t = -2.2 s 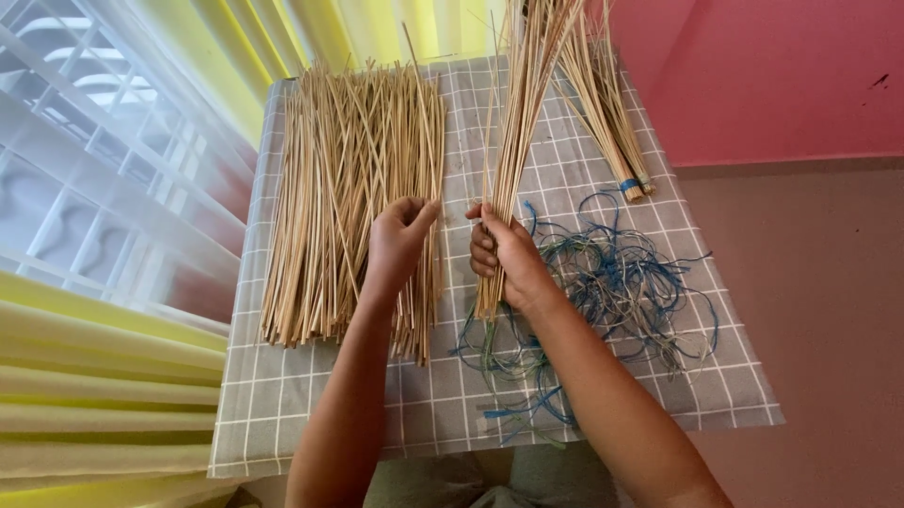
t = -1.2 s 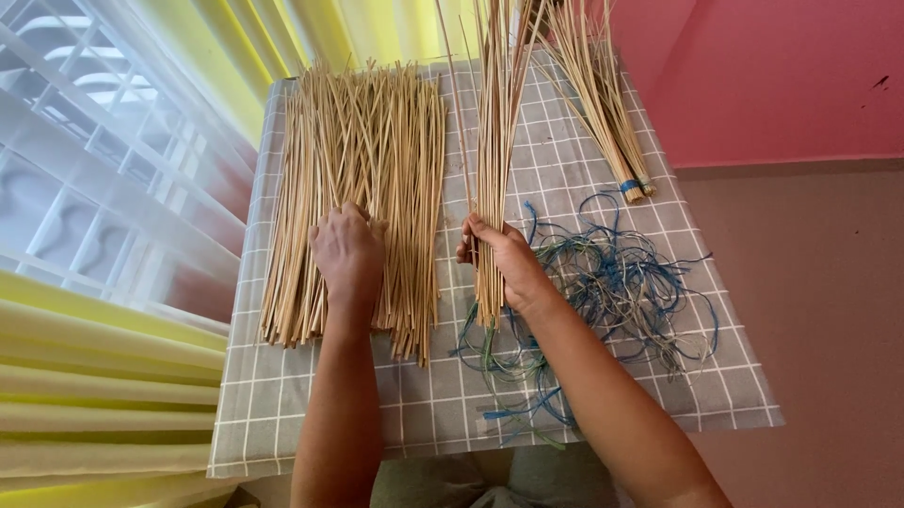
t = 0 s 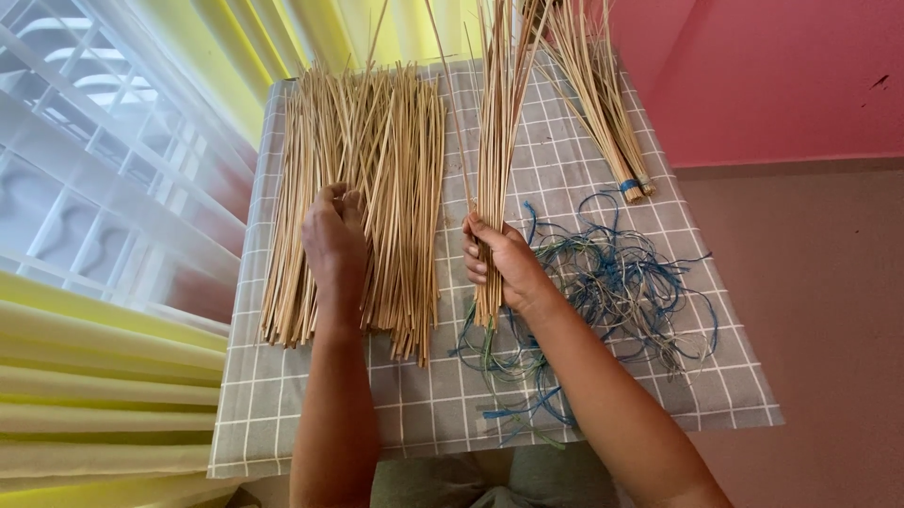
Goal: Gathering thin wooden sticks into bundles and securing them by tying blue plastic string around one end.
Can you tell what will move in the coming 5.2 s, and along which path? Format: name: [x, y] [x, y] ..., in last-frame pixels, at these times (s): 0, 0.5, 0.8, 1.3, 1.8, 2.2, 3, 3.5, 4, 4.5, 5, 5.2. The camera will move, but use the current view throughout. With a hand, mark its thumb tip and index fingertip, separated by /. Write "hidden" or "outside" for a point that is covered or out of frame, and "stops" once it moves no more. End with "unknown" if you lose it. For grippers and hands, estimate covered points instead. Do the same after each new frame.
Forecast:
bundle of thin wooden sticks: [496, 155] [498, 155] [482, 156] [491, 156] [500, 155] [466, 159] [495, 156] [493, 159] [473, 162] [488, 162] [451, 166] [469, 162]
thin wooden stick: [353, 141] [355, 147] [420, 153] [426, 163] [425, 163] [439, 164] hidden hidden hidden hidden hidden hidden
thin wooden stick: hidden hidden hidden hidden hidden hidden [326, 178] [383, 156] hidden hidden hidden hidden
thin wooden stick: hidden hidden hidden hidden hidden hidden hidden hidden hidden [348, 163] [415, 162] hidden
left hand: [352, 196]/[348, 191] [369, 184]/[368, 186] [435, 203]/[431, 203] [431, 201]/[429, 200] [438, 205]/[431, 206] [460, 210]/[452, 209] [353, 232]/[343, 240] [416, 205]/[415, 208] [362, 213]/[348, 220] [349, 208]/[347, 216] [428, 194]/[430, 198] [412, 217]/[406, 215]
right hand: [472, 214]/[468, 227] [480, 210]/[472, 224] [462, 224]/[464, 237] [470, 220]/[468, 233] [471, 214]/[464, 224] [451, 230]/[463, 246] [474, 213]/[468, 230] [471, 214]/[460, 231] [461, 222]/[459, 244] [468, 218]/[461, 236] [450, 236]/[456, 254] [460, 226]/[459, 244]

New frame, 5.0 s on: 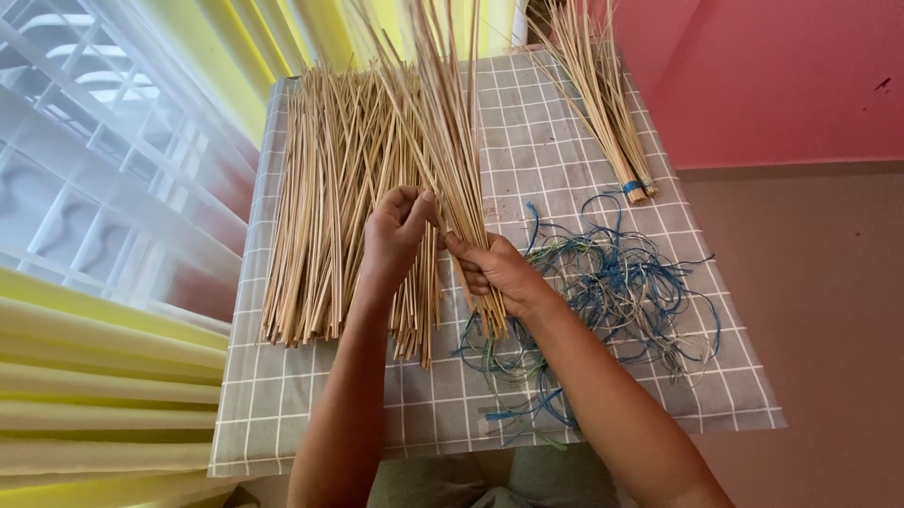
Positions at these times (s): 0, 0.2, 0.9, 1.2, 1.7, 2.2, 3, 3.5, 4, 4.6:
bundle of thin wooden sticks: [453, 167] [471, 163] [476, 163] [493, 164] [474, 164] [474, 164] [495, 163] [477, 163] [487, 159] [499, 161]
left hand: [429, 195]/[432, 198] [413, 217]/[408, 216] [398, 222]/[394, 233] [403, 202]/[408, 210] [421, 223]/[418, 224] [412, 235]/[402, 240] [394, 191]/[397, 185] [431, 198]/[426, 197] [393, 188]/[388, 185] [451, 184]/[443, 175]
right hand: [452, 237]/[457, 254] [462, 227]/[460, 245] [466, 225]/[461, 243] [468, 220]/[460, 233] [461, 227]/[467, 242] [460, 227]/[462, 242] [469, 222]/[462, 231] [462, 230]/[461, 244] [468, 228]/[471, 237] [469, 222]/[465, 228]

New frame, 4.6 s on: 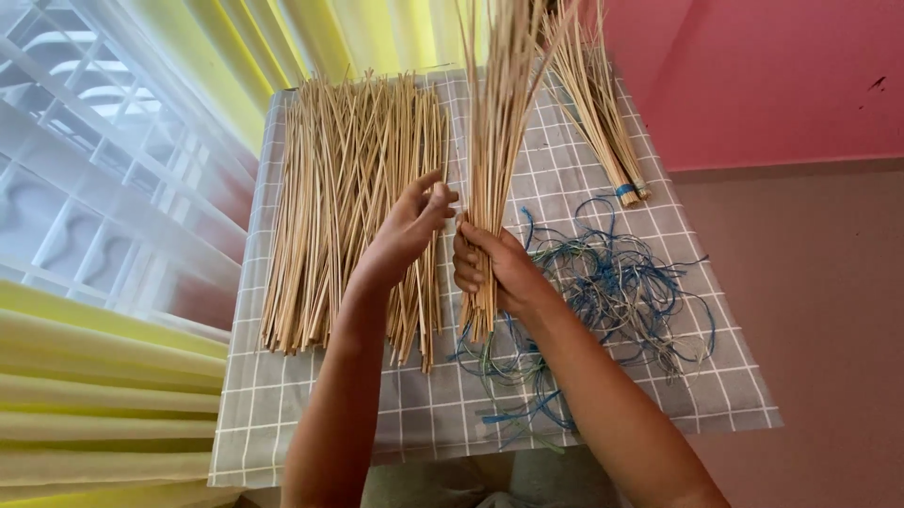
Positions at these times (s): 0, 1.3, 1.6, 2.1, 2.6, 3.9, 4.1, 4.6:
bundle of thin wooden sticks: [493, 162] [433, 103] [428, 113] [431, 108] [448, 105] [441, 112] stops
left hand: [446, 185]/[438, 177] [480, 115]/[470, 150] [480, 148]/[473, 165] [471, 137]/[471, 138] [497, 143]/[476, 168] [490, 150]/[473, 188] [495, 154]/[475, 194] [483, 158]/[466, 198]
right hand: [465, 223]/[460, 229] [500, 202]/[486, 215] [486, 217]/[476, 214] [454, 236]/[464, 214] [457, 240]/[461, 228] stops

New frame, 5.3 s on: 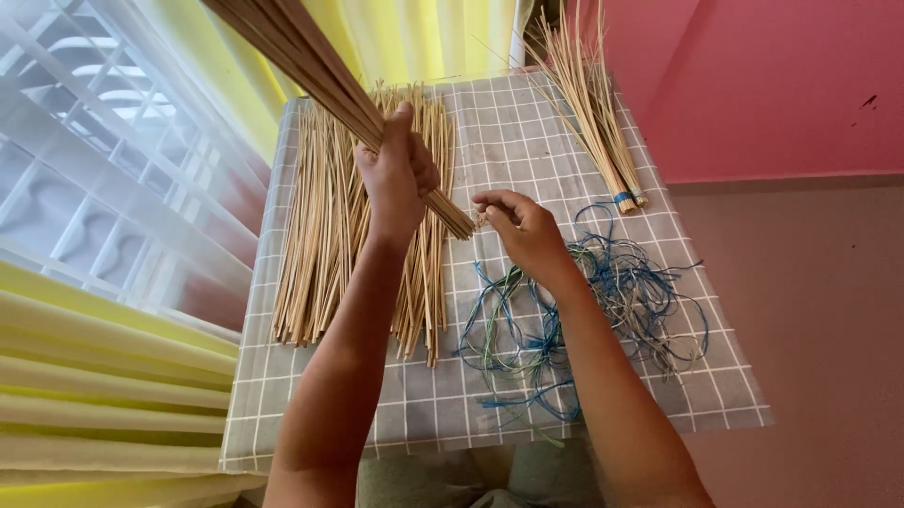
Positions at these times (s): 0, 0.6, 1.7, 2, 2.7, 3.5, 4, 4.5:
bundle of thin wooden sticks: [336, 92] [268, 164] [303, 308] [288, 334] [320, 374] [351, 329] [335, 325] [317, 350]
thin pale string: hidden hidden hidden hidden hidden hidden [606, 231] [582, 257]
tangle of blue plastic strings: [596, 295] [596, 295] [596, 295] [596, 295] [596, 295] [596, 295] [569, 287] [573, 330]
left hand: [397, 105]/[404, 159] [379, 184]/[380, 234] [470, 369]/[513, 352] [473, 357]/[484, 352] [468, 374]/[456, 385] [510, 398]/[508, 395] [495, 351]/[498, 345] [479, 352]/[477, 353]
right hand: [492, 215]/[475, 200] [448, 317]/[465, 257] [475, 403]/[496, 410] [475, 420]/[486, 412] [517, 355]/[483, 328] [568, 309]/[576, 291] [601, 214]/[609, 227] [586, 258]/[595, 257]

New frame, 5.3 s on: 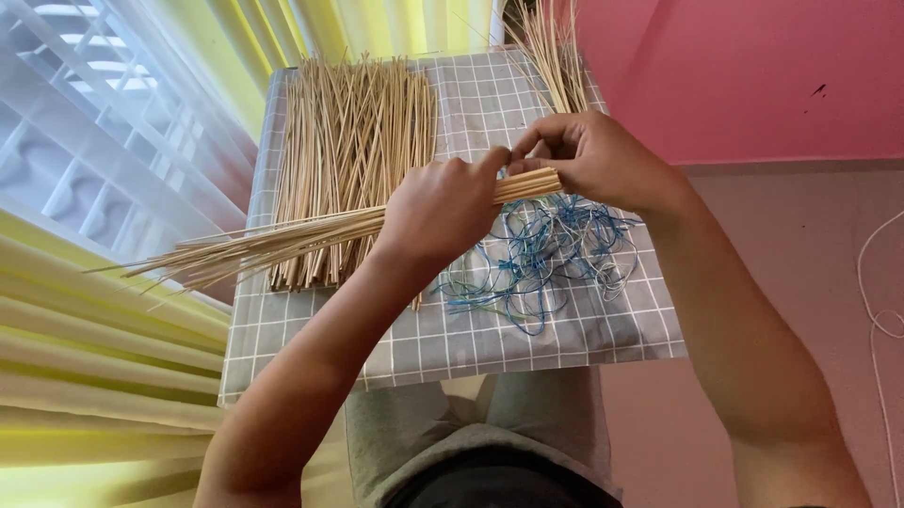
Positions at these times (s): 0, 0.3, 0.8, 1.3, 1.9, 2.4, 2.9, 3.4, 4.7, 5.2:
bundle of thin wooden sticks: [332, 230] [336, 242] [334, 265] [341, 269] [131, 292] [168, 412] [211, 432] [288, 373] [317, 330] [298, 336]
thin pale string: [508, 167] [531, 168] [560, 161] [487, 241] [447, 178] [501, 204] [495, 242] [515, 291] [480, 277] [509, 256]
left hand: [490, 198]/[498, 159] [472, 204]/[482, 185] [469, 220]/[473, 210] [482, 233]/[484, 206] [293, 231]/[280, 241] [341, 362]/[334, 365] [386, 405]/[384, 403] [437, 306]/[426, 300] [452, 273]/[462, 275] [448, 300]/[456, 293]
right hand: [518, 168]/[518, 161] [541, 167]/[531, 157] [573, 161]/[563, 151] [486, 223]/[492, 226] [544, 135]/[544, 127] outside [564, 49]/[546, 44] [515, 305]/[454, 271] [478, 292]/[498, 246] [523, 251]/[514, 248]

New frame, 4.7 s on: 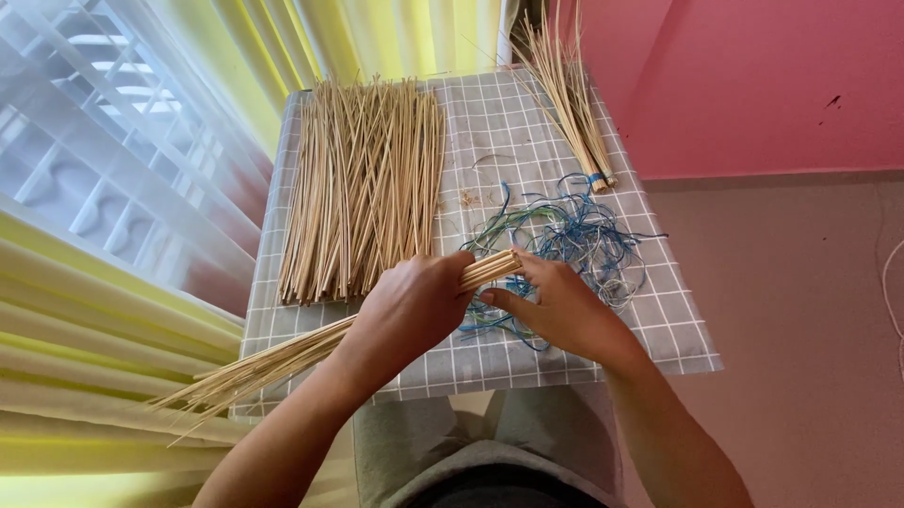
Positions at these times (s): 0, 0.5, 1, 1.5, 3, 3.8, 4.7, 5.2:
bundle of thin wooden sticks: [328, 340] [309, 345] [315, 350] [287, 341] [301, 339] [295, 315] [297, 313] [317, 326]
thin pale string: [486, 289] [515, 269] [492, 321] [485, 303] [490, 286] [485, 292] [474, 284] [501, 279]
left hand: [459, 285]/[468, 287] [454, 312]/[462, 305] [483, 329]/[492, 271] [474, 294]/[460, 276] [475, 310]/[463, 310] [462, 276]/[454, 270] [458, 272]/[452, 262] [486, 313]/[476, 303]
right hand: [484, 304]/[504, 259] [529, 264]/[520, 261] [488, 301]/[488, 300] [498, 316]/[495, 308] [512, 285]/[505, 285] [493, 314]/[488, 306] [486, 311]/[487, 302] [501, 274]/[496, 264]

